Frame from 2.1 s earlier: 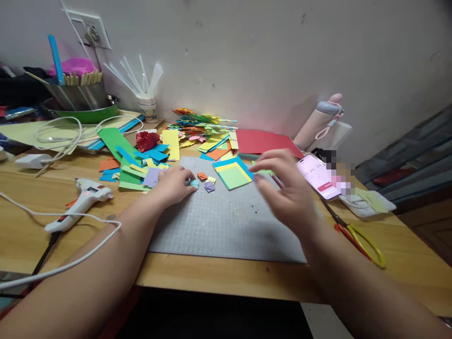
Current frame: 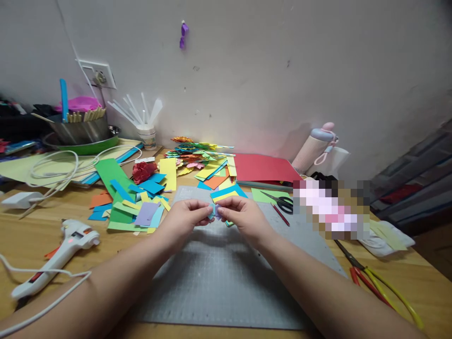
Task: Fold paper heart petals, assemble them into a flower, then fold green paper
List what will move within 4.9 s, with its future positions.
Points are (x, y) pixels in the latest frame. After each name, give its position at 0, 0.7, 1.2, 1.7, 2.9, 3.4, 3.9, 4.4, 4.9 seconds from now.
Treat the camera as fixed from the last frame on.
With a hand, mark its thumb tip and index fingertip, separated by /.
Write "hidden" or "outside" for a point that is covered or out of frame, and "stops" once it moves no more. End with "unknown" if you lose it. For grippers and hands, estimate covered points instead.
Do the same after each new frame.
light blue paper heart: (213, 213) (211, 222) (217, 249) (202, 210) (208, 218) (208, 219) stops
purple paper heart: (216, 211) (216, 224) (224, 256) (209, 211) (210, 212) stops
yellow paper heart: (210, 213) (210, 213) (207, 215) (217, 218) stops
left hand: (218, 209)/(213, 213) (213, 219)/(210, 225) (218, 253)/(217, 255) (206, 211)/(202, 211) (214, 214)/(207, 214) (213, 214)/(207, 215) (214, 214)/(209, 217) stops
right hand: (217, 209)/(217, 207) (215, 219)/(213, 217) (210, 217)/(206, 208) (219, 219)/(218, 220) (216, 213)/(220, 215) stops

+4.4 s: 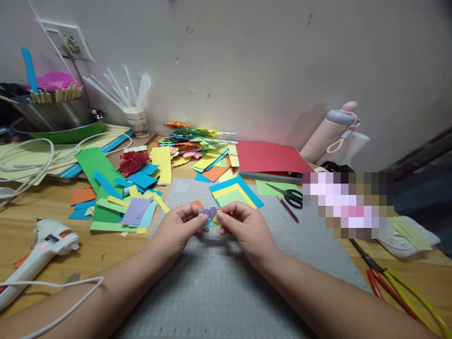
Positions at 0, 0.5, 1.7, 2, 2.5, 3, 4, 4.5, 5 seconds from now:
light blue paper heart: (208, 224) (208, 224) (201, 216) (199, 214) (180, 199) (197, 212) (203, 221) (205, 222) (203, 218)
purple paper heart: (210, 214) (210, 213) (206, 225) (192, 205) (170, 194) (187, 203) (196, 209) stops
yellow paper heart: (216, 219) (217, 218) (214, 222) (203, 204) (179, 189) (197, 200) (205, 206) stops
orange paper heart: (198, 203) (198, 203) (198, 203) (196, 206) (192, 210) (210, 217) (211, 214) stops
left hand: (212, 217)/(208, 220) (211, 215)/(206, 219) (215, 230)/(209, 233) (202, 207)/(198, 211) (182, 191)/(181, 194) (197, 203)/(194, 211) (207, 210)/(200, 220) (209, 211)/(201, 220) (206, 208)/(200, 217)
right hand: (217, 213)/(220, 216) (217, 212)/(221, 216) (211, 224)/(216, 226) (221, 209)/(217, 209) (192, 212)/(193, 206) (212, 213)/(214, 216) (209, 218)/(214, 222) stops

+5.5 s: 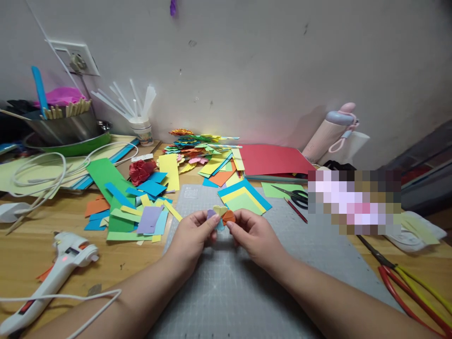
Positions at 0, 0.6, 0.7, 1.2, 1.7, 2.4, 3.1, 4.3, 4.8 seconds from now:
purple paper heart: (211, 215) (211, 214) (211, 214) (213, 217) (214, 215) (225, 212) (226, 215) (219, 212) (216, 209)
yellow paper heart: (220, 211) (220, 211) (220, 211) (223, 214) (223, 212) (234, 214) (235, 218) (230, 211) (227, 207)
orange paper heart: (229, 218) (226, 217) (226, 219) (227, 222) (228, 223) (230, 227) (228, 229) (229, 223) (229, 218)
right hand: (227, 222)/(227, 227) (225, 223)/(229, 227) (229, 219)/(231, 226) (228, 222)/(235, 230) (227, 222)/(235, 231) (229, 215)/(233, 226) stops

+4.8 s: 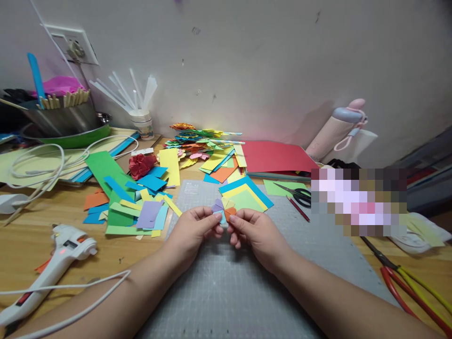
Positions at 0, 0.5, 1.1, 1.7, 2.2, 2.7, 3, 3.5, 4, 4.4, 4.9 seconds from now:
light blue paper heart: (222, 219) (222, 220) (221, 220) (222, 220) (225, 223) (224, 225) (224, 226) (228, 226) (227, 229) (228, 228) hidden
purple paper heart: (218, 205) (219, 206) (219, 206) (219, 206) (220, 211) (221, 215) (221, 216) (220, 220) (219, 220) (220, 220) (223, 230)
yellow paper heart: (228, 203) (229, 204) (230, 204) (230, 204) (230, 206) (228, 208) (228, 208) (223, 209) (222, 211) (223, 210) (222, 215)

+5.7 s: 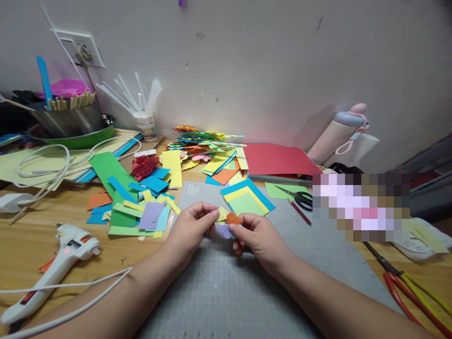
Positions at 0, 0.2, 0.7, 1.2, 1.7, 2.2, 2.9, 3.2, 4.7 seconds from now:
left hand: (223, 211)/(220, 214) (225, 213)/(222, 216) (227, 215)/(221, 223) (225, 212)/(219, 223) (225, 213)/(219, 223) (224, 213)/(217, 224) (227, 216)/(219, 228) (228, 216)/(221, 228) (229, 219)/(224, 228)

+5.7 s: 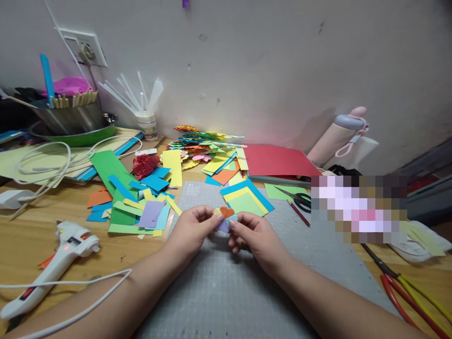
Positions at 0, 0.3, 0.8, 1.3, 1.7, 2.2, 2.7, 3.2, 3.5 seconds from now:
right hand: (229, 220)/(228, 229) (230, 219)/(233, 230) stops

